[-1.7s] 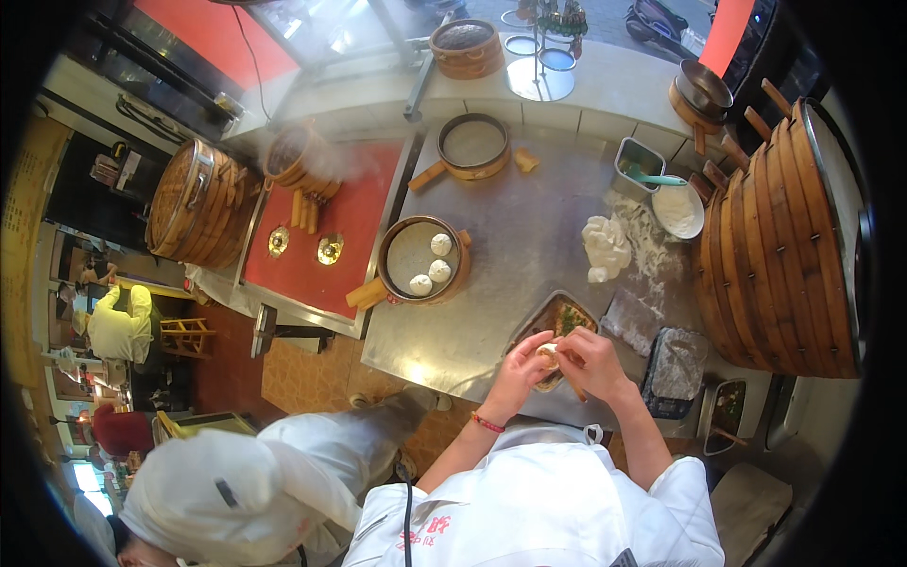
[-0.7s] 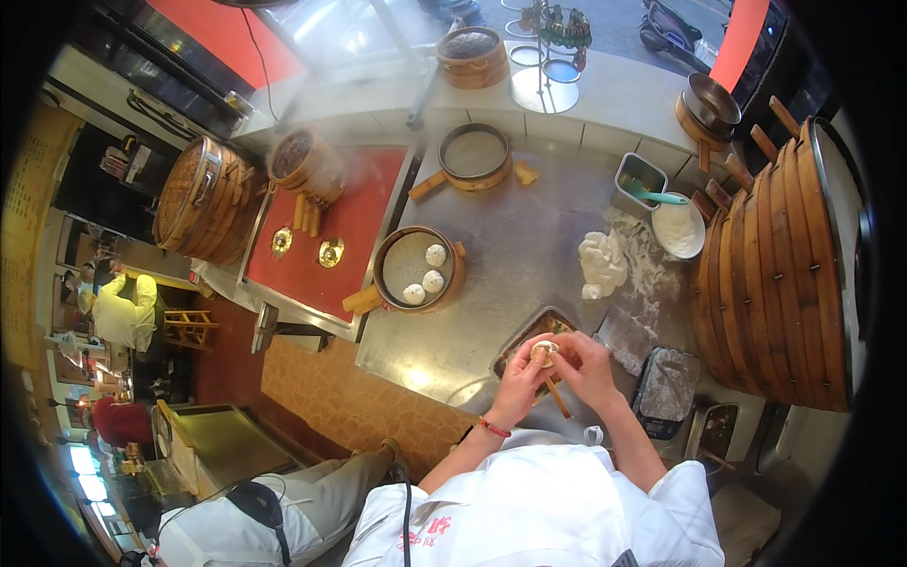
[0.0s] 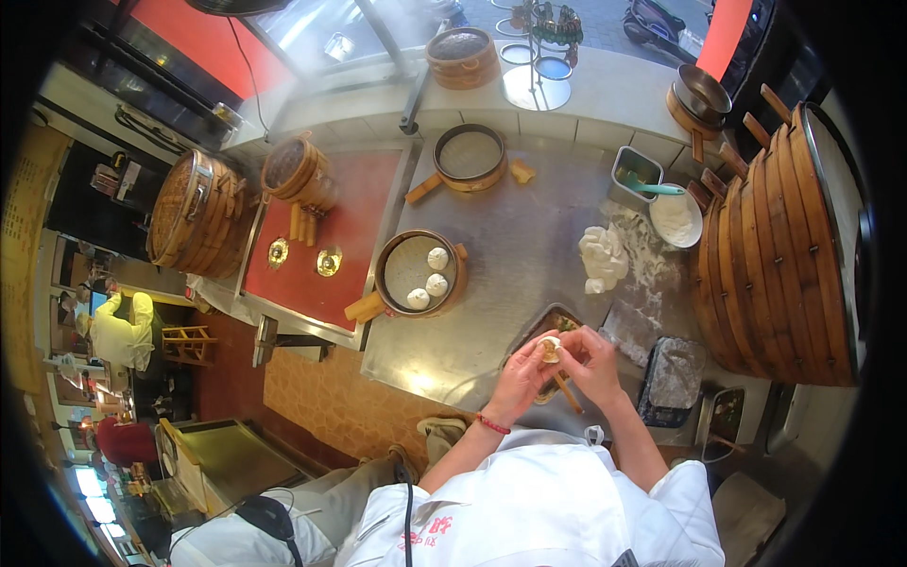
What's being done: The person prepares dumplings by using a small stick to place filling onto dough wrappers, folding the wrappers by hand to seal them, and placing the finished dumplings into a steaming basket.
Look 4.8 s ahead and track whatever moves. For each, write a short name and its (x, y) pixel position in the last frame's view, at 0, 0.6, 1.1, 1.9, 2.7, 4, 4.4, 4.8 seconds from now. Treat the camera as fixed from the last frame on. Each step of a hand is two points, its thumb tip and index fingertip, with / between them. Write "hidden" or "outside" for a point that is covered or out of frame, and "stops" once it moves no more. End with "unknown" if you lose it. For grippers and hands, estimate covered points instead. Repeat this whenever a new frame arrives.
white pleated dumpling: (548, 349) (545, 353) (547, 347) (554, 350) (552, 355) (549, 362) (540, 365) (534, 368)
left hand: (540, 345)/(555, 331) (542, 353)/(550, 334) (546, 350)/(550, 333) (547, 348)/(556, 332) (528, 351)/(546, 332) (532, 334)/(562, 353) (526, 336)/(549, 365) (516, 338)/(547, 364)
right hand: (560, 353)/(563, 347) (557, 358)/(560, 352) (557, 355)/(560, 349) (563, 353)/(566, 349) (561, 356)/(564, 353) (559, 364)/(564, 359) (553, 369)/(557, 367) (546, 369)/(550, 367)

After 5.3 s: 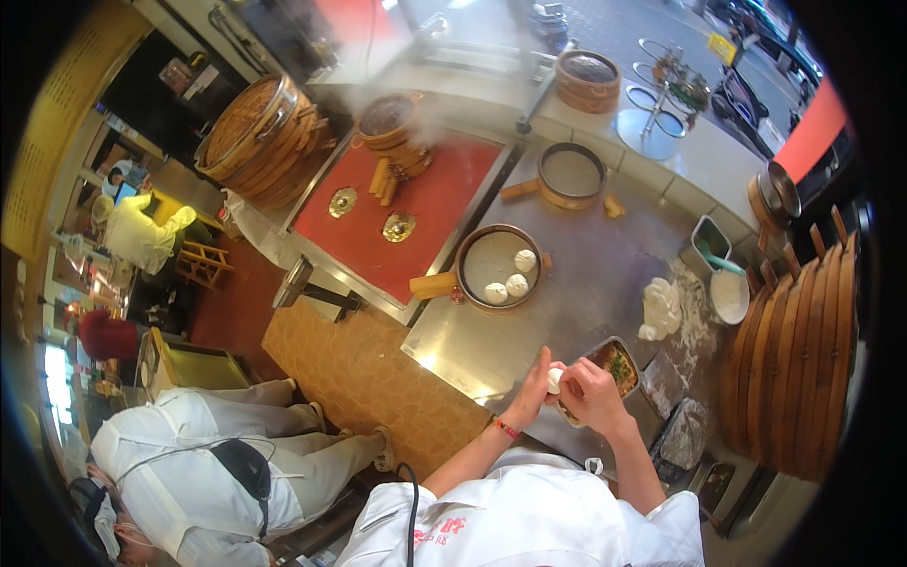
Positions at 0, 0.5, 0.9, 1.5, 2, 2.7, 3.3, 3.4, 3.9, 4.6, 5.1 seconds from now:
white pleated dumpling: (556, 380) (500, 276) (499, 266) stops
white dough wrapper / dumpling: (648, 332) (648, 332) (648, 332) (648, 332) (648, 332) (648, 332) (648, 332) (648, 332) (642, 332) (624, 368) (600, 385)
left hand: (541, 349)/(566, 376) (468, 347)/(499, 352) (463, 349)/(487, 354) (474, 351)/(497, 357) (479, 352)/(501, 359) (487, 352)/(508, 360) (505, 352)/(524, 362) (515, 352)/(532, 362) (592, 391)/(599, 360) (599, 343)/(609, 340) (588, 356)/(618, 368)
right hand: (563, 383)/(568, 381) (510, 275)/(514, 273) (508, 263)/(512, 259) (508, 272)/(500, 252) (506, 298)/(488, 291) (507, 294)/(493, 287) (546, 305)/(537, 282) (592, 316)/(587, 296) (647, 348)/(645, 327) (628, 373)/(629, 356) (617, 349)/(623, 334)

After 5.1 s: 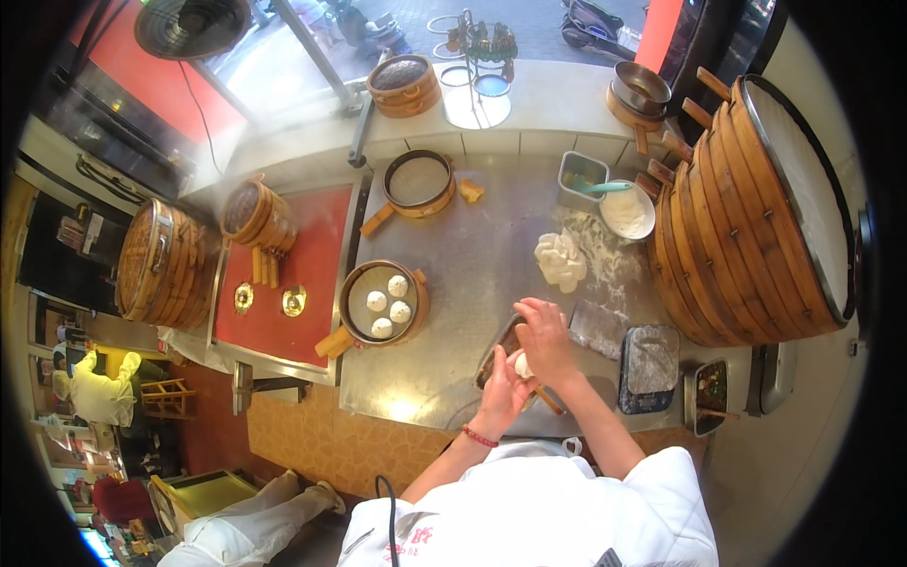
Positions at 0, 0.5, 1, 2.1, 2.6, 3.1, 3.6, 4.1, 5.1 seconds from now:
white dough wrapper / dumpling: (523, 364) (511, 367) (511, 370) (479, 399) (505, 416) (524, 412) (522, 410) (505, 379) (495, 350)
flat wooden filling stick: (547, 400) (547, 400) (547, 400) (533, 385) (569, 364) (560, 365) (550, 381) (541, 373) (525, 372)
left hand: (496, 345)/(535, 341) (476, 346)/(526, 337) (478, 347)/(523, 338) (478, 391)/(486, 381) (509, 412)/(518, 406) (526, 409)/(532, 404) (522, 406)/(530, 404) (482, 367)/(509, 362) (492, 348)/(498, 332)
right hand: (519, 327)/(519, 310) (523, 322)/(520, 310) (521, 352)/(520, 338) (546, 406)/(543, 389) (597, 370)/(585, 363) (590, 371)/(586, 369) (577, 369)/(571, 369) (565, 391)/(559, 380) (556, 403)/(546, 387)

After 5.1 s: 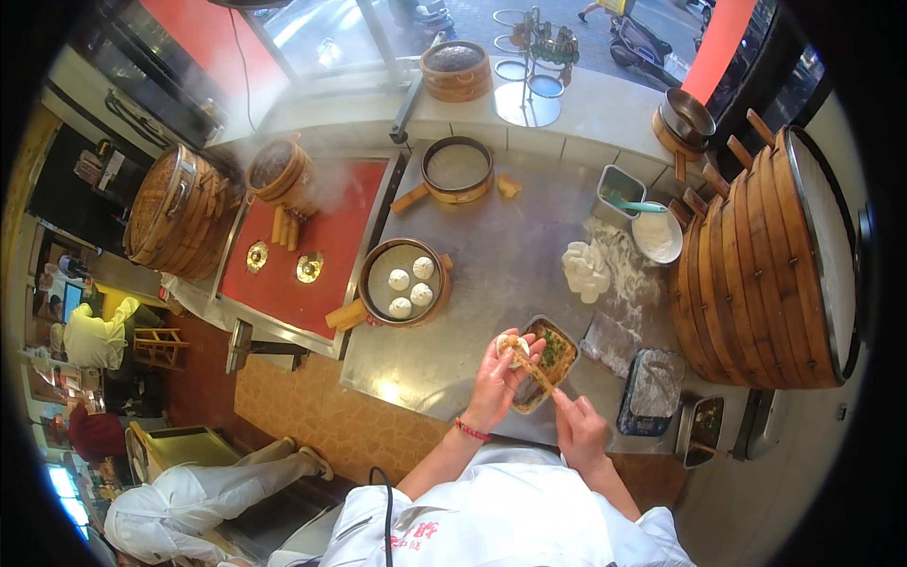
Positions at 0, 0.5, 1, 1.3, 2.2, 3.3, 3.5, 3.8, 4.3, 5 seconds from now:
white dough wrapper / dumpling: (512, 349) (510, 358) (499, 360) (502, 367) (520, 388) stops
flat wooden filling stick: (539, 376) (546, 382) (561, 394) (553, 380) hidden hidden hidden hidden hidden hidden
left hand: (510, 346)/(518, 331) (508, 350)/(520, 340) (489, 348)/(506, 340) (499, 357)/(512, 351) (526, 384)/(533, 368) (525, 383)/(535, 373) (525, 382)/(533, 375) (527, 388)/(532, 376) (529, 392)/(534, 375) (527, 385)/(531, 369)
right hand: (563, 411)/(557, 393) (568, 405)/(563, 391) (582, 412)/(577, 400) (552, 394)/(548, 379) (534, 387)/(537, 384) stops

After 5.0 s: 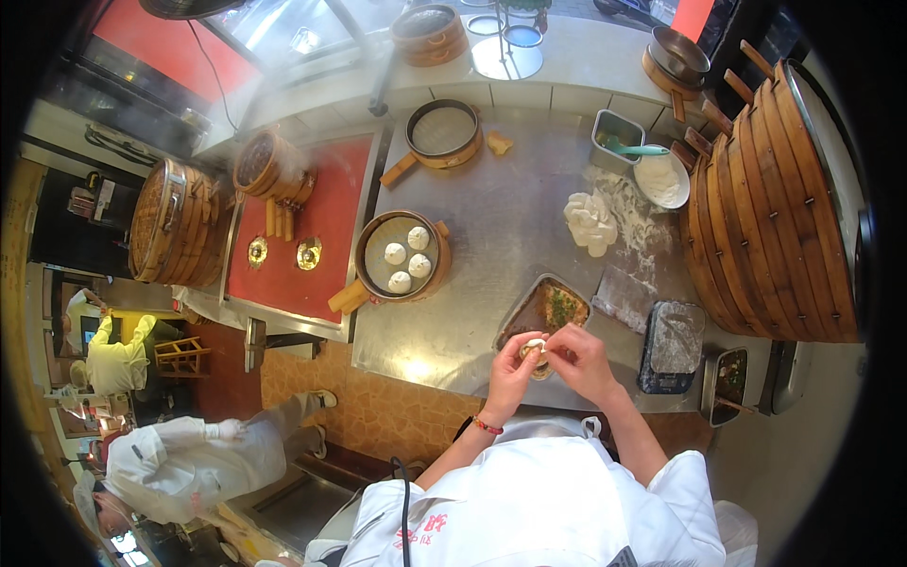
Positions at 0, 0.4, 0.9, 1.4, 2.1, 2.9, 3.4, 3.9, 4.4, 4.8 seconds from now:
white dough wrapper / dumpling: (534, 353) (537, 355) (538, 354) (537, 348) (540, 344) (539, 341) (537, 342) (542, 344) (547, 340) (548, 337)

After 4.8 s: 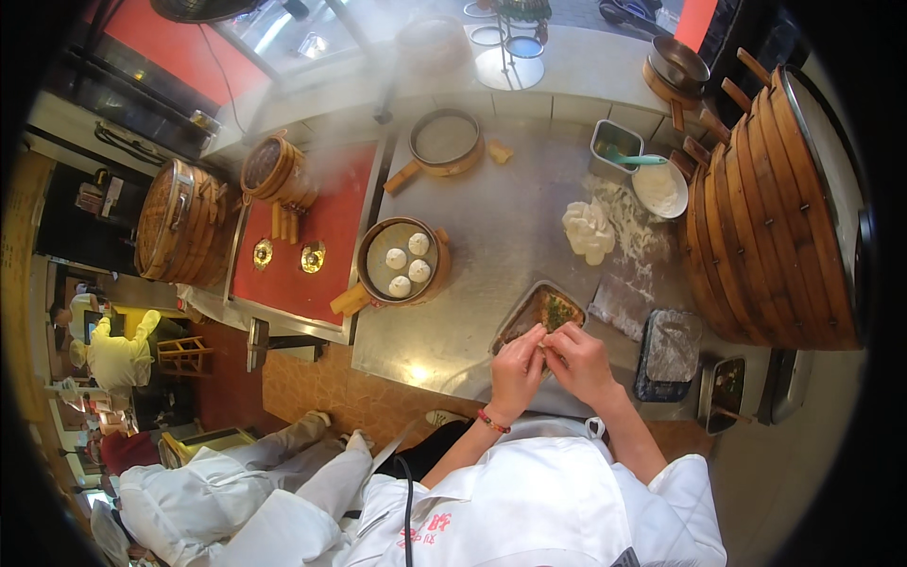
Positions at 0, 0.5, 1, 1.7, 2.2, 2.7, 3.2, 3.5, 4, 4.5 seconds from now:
white dough wrapper / dumpling: (543, 342) (526, 341) (516, 353) (502, 359) (492, 359) (429, 329) (389, 237) stops
left hand: (539, 348)/(542, 325) (499, 325)/(539, 325) (499, 325)/(527, 347) (483, 329)/(516, 354) (470, 330)/(507, 350) (417, 333)/(459, 329) (395, 354)/(421, 348) (395, 356)/(418, 351) (407, 350)/(430, 348) (441, 332)/(467, 332)
right hand: (550, 349)/(551, 342) (539, 342)/(541, 338) (524, 353)/(526, 350) (511, 360)/(513, 357) (502, 356)/(503, 353) (441, 323)/(441, 321) (394, 230)/(396, 228) (395, 232)/(395, 226) (402, 228)/(394, 224) (638, 226)/(635, 217)

